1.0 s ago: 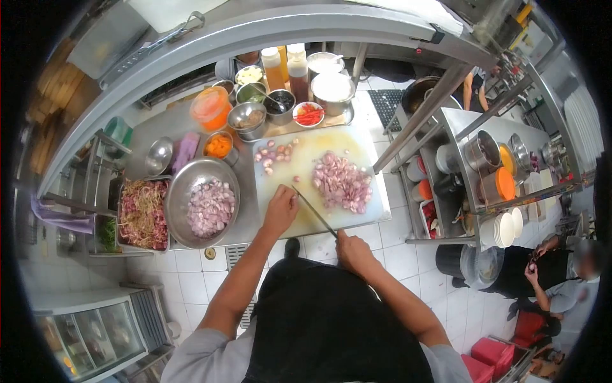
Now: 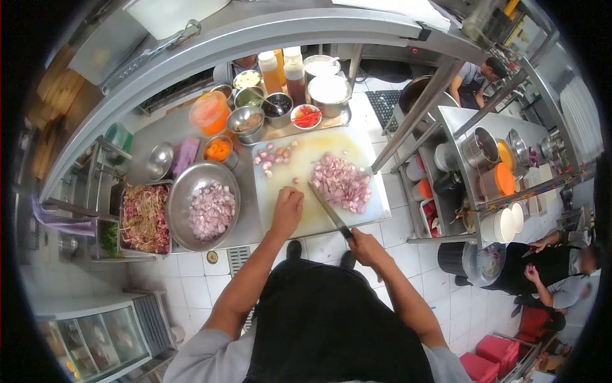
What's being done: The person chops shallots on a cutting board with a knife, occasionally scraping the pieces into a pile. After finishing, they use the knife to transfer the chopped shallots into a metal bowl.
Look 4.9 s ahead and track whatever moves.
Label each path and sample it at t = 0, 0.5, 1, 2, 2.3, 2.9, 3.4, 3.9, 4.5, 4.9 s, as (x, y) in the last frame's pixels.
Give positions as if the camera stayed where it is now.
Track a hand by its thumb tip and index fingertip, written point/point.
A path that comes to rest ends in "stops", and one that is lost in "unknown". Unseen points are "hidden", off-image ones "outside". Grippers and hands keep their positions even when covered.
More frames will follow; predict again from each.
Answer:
kitchen knife with black handle: (332, 212) (328, 217) (326, 219) (336, 215) (324, 218) (325, 221) (321, 220) (320, 220) (322, 213) (330, 217)
left hand: (302, 201)/(301, 197) (303, 199)/(303, 197) (301, 200)/(303, 198) (303, 199)/(302, 195) (304, 201)/(304, 198) (303, 200)/(304, 199) (302, 201)/(303, 200) (303, 201)/(303, 200) (298, 200)/(300, 195) (295, 185)/(297, 181)
right hand: (349, 239)/(351, 235) (348, 247)/(352, 244) (348, 249)/(349, 244) (354, 244)/(357, 240) (344, 246)/(348, 243) (342, 248)/(346, 243) (341, 251)/(345, 248) (337, 249)/(341, 245) (338, 245)/(344, 242) (348, 246)/(352, 246)

